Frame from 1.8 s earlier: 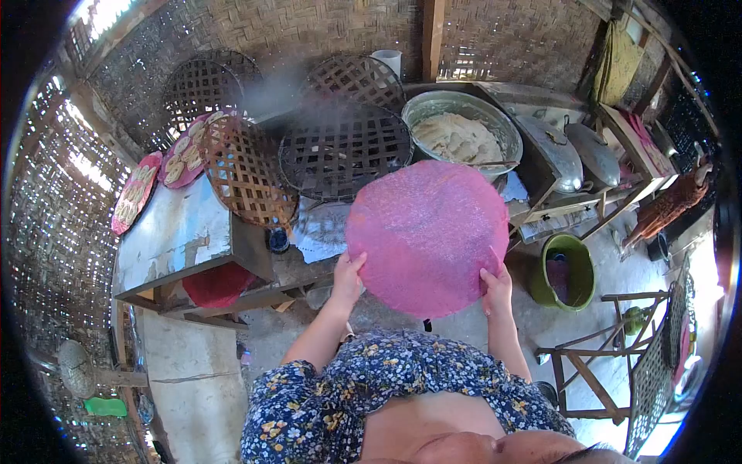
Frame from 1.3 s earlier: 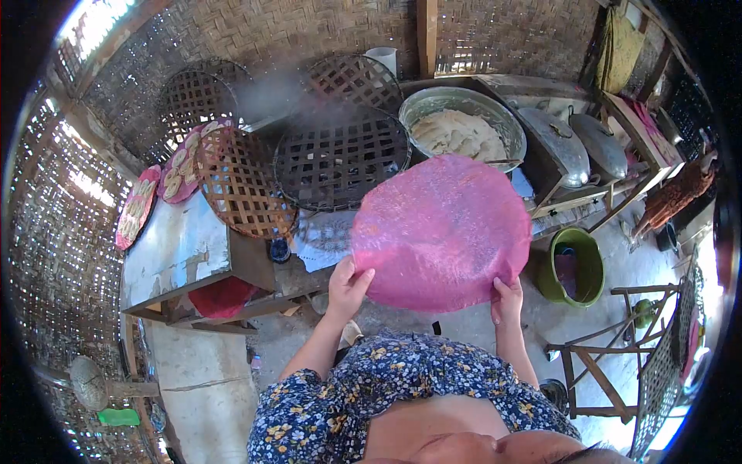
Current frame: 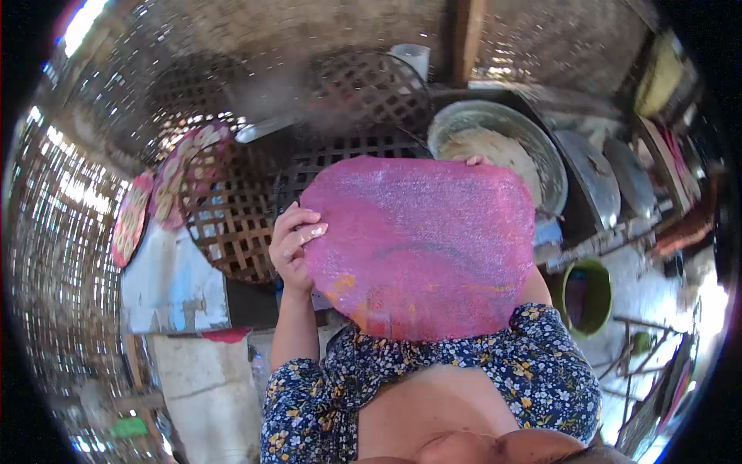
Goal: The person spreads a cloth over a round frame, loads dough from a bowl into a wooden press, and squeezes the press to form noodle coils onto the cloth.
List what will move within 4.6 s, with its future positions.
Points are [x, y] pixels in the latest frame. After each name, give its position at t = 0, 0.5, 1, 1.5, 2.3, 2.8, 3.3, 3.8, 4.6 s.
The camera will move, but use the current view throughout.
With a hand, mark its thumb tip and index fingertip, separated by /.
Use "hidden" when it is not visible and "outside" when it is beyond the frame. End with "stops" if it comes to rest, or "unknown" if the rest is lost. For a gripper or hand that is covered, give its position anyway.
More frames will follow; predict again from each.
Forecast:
round pink mesh cloth: [415, 247] [342, 154] [359, 199] [358, 198] [358, 197] [348, 187] stops
wooden press handle with metal cylinder: hidden hidden [450, 247] [450, 247] [455, 254] [484, 222] [337, 244] [317, 240] [294, 232]
wooden press handle with white plunger: hidden hidden [448, 251] [448, 251] [455, 261] [502, 227] [352, 231] [319, 223] [319, 211]
left hand: [326, 242]/[323, 229] [244, 183]/[228, 175] [288, 212]/[271, 202] [285, 200]/[269, 184] [292, 208]/[265, 193] [242, 180]/[289, 144] [237, 148]/[282, 106] [230, 179]/[258, 145] [180, 192]/[203, 148]
right hand: [475, 172]/[467, 161] [416, 200]/[408, 190] [437, 198]/[440, 177] [483, 252]/[485, 245] [469, 284]/[476, 247] [551, 282]/[536, 261] [443, 208]/[433, 244] [412, 206]/[423, 222] [408, 227]/[401, 219]

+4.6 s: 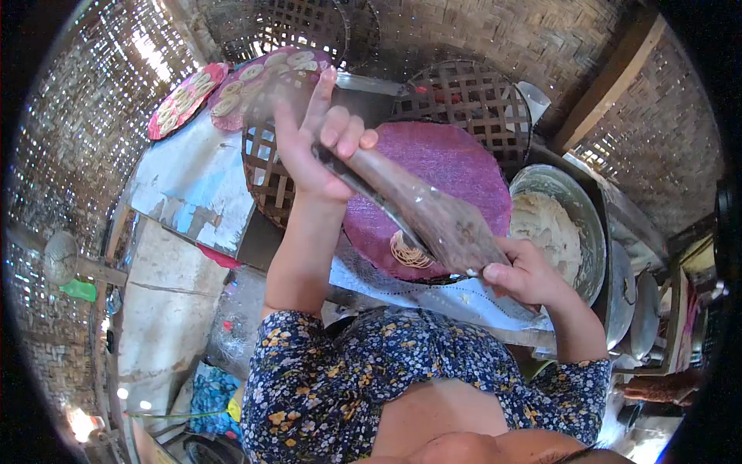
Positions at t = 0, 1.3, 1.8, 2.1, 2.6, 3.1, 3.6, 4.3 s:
wooden press handle with metal cylinder: [400, 227] [505, 202] [549, 201] [535, 209] [532, 234] [518, 237] [600, 315] [578, 265]
wooden press handle with white plunger: [441, 223] [547, 203] [592, 201] [579, 205] [568, 241] [547, 238] [620, 283] [696, 350]
left hand: [270, 101]/[328, 70] [432, 210]/[434, 219] [406, 237]/[410, 211] [441, 236]/[453, 180] [496, 222]/[487, 208] [510, 241]/[503, 212] [550, 283]/[553, 265] [526, 251]/[528, 236]
right hand: [484, 272]/[473, 255] [512, 256]/[503, 243] [541, 247]/[520, 244] [538, 232]/[504, 261] [605, 262]/[629, 207] unknown

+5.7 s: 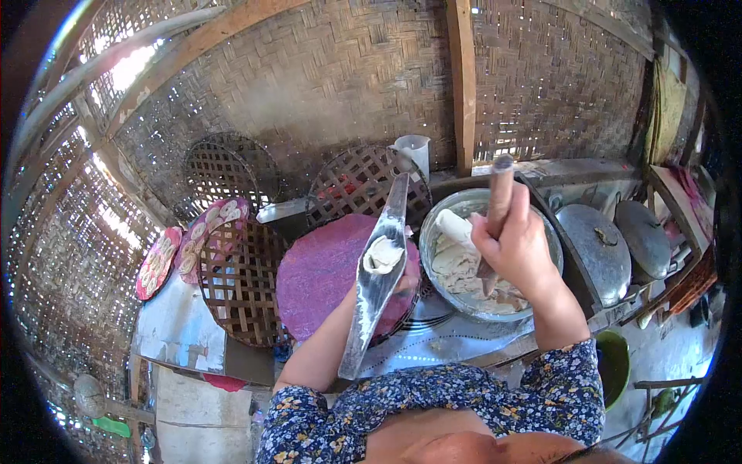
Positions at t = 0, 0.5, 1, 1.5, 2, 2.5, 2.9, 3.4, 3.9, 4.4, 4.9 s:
wooden press handle with metal cylinder: [381, 262] [390, 261] [395, 261] [363, 271] [369, 282] [308, 275] [209, 325] [199, 334] [196, 334] [193, 331] [191, 337]
wooden press handle with white plunger: [485, 232] [479, 241] [468, 243] [553, 258] [577, 254] [435, 260] [236, 271] [184, 277] [167, 286] [155, 279] [156, 292]
wooden-handled spatula: [510, 299] [510, 299] [510, 299] [510, 299] [510, 299] [510, 299] [510, 299] [502, 288] [464, 272] [465, 291] [485, 294]
left hand: [416, 268]/[408, 257] [415, 250]/[423, 247] [419, 261]/[422, 242] [408, 281]/[400, 241] [405, 287]/[404, 255] [318, 281]/[322, 246] [189, 328]/[188, 296] [179, 335]/[183, 306] [178, 335]/[182, 310] [177, 334]/[185, 302] [172, 341]/[177, 313]
right hand: [477, 222]/[499, 189] [466, 238]/[487, 202] [459, 244]/[480, 208] [598, 241]/[625, 231] [642, 284]/[635, 274] [498, 272]/[512, 245] [520, 260]/[525, 244] [517, 294]/[519, 294] [473, 279]/[481, 285] [464, 286]/[473, 295] [497, 299]/[500, 298]

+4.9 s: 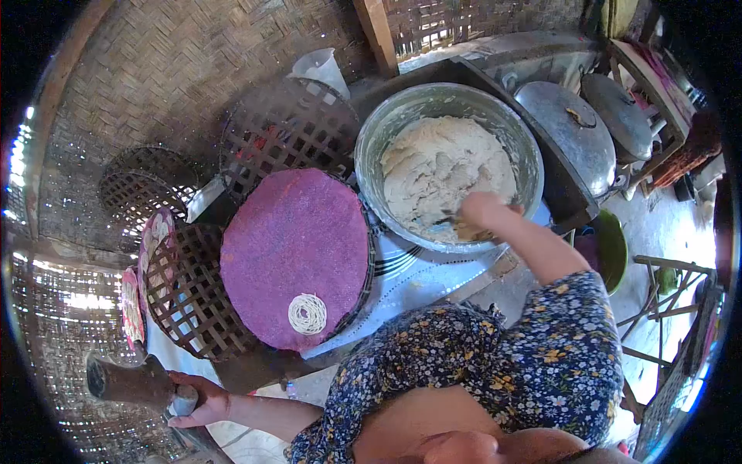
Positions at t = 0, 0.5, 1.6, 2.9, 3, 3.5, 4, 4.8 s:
wooden press handle with metal cylinder: [180, 403] [189, 425] [194, 441] [205, 436] [208, 445] outside outside [214, 451]
wooden press handle with white plunger: [131, 384] [138, 415] [152, 426] [165, 406] [167, 418] [179, 451] outside [203, 403]
wooden-handled spatula: [454, 218] [478, 226] [478, 226] [478, 226] [478, 226] [478, 226] [478, 226] [517, 189]
left hand: [169, 420]/[158, 386] [181, 441]/[166, 405] [187, 458]/[168, 427] [194, 451]/[180, 422] [198, 451]/[185, 434] outside/[205, 458] outside outside/[179, 441]
right hand: [472, 220]/[474, 217] [418, 287]/[416, 286] [410, 279]/[408, 266] [485, 178]/[482, 171] [480, 173]/[478, 169] [482, 180]/[478, 178] [496, 181]/[492, 180] [509, 198]/[506, 195]

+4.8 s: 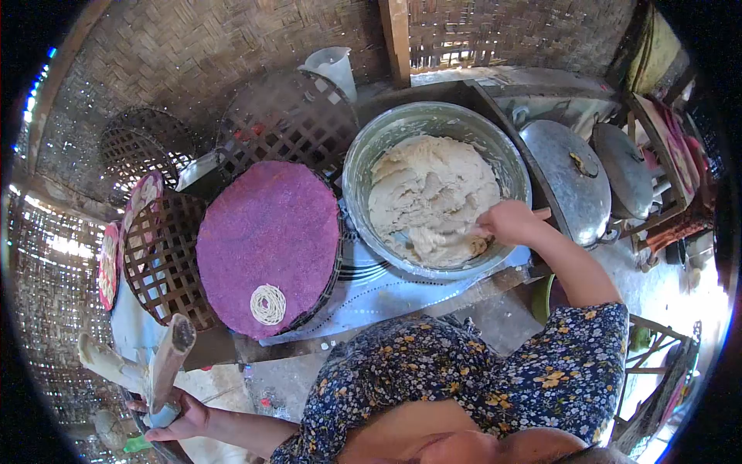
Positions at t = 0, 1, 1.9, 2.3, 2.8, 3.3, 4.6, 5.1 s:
wooden press handle with metal cylinder: [159, 416] [147, 342] [378, 243] [371, 216] [387, 220] [346, 187] [355, 166] [158, 253]
wooden press handle with white plunger: [156, 369] [262, 307] [354, 301] [360, 282] [368, 280] [399, 258] [394, 242] [314, 259]
wooden-handled spatula: [499, 225] [460, 245] [487, 172] [463, 210] [462, 199] [436, 179] hidden hidden
left hand: [149, 438]/[128, 401] [153, 358]/[150, 302] [383, 239]/[378, 205] [377, 211]/[367, 186] [388, 219]/[375, 197] [378, 195]/[370, 158] [369, 172]/[363, 163] [189, 244]/[187, 206]
right hand: [488, 233]/[486, 229] [464, 252]/[469, 245] [515, 203]/[502, 168] [477, 238]/[473, 222] [468, 225]/[474, 211] [455, 215]/[451, 205] [487, 223]/[488, 212] [456, 249]/[453, 235]

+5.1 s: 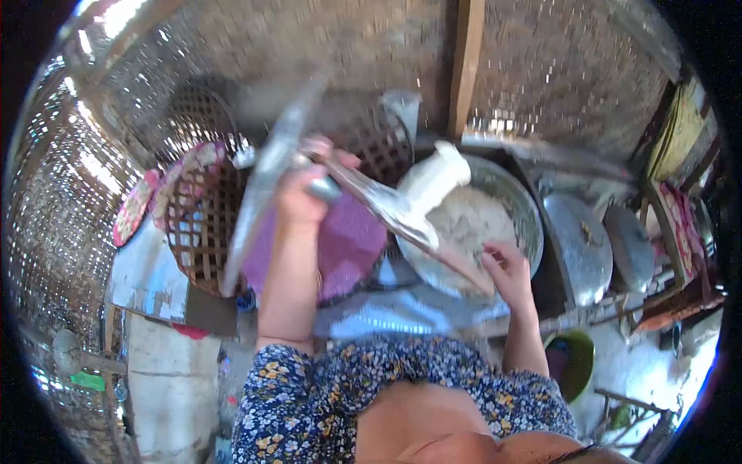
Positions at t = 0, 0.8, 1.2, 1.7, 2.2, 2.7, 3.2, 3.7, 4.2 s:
wooden press handle with metal cylinder: [275, 172] [166, 306] [142, 349] [139, 336] [144, 328] [146, 328] [143, 330] [142, 338] [134, 357]
wooden press handle with white plunger: [406, 217] [244, 301] [197, 314] [193, 312] [195, 306] [197, 310] [198, 314] [196, 316] [184, 324]
left hand: [310, 175]/[320, 148] [169, 312]/[160, 297] [143, 349]/[133, 339] [140, 337]/[133, 329] [145, 329]/[138, 321] [147, 331]/[141, 322] [147, 330]/[140, 322] [145, 339]/[137, 329] [139, 359]/[129, 351]
right hand: [487, 258]/[487, 247] [418, 307]/[419, 307] [434, 288]/[431, 280] [424, 291]/[418, 280] [421, 287]/[416, 282] [470, 251]/[470, 249] [490, 256]/[492, 253] [403, 320]/[400, 295] [374, 256]/[358, 252]

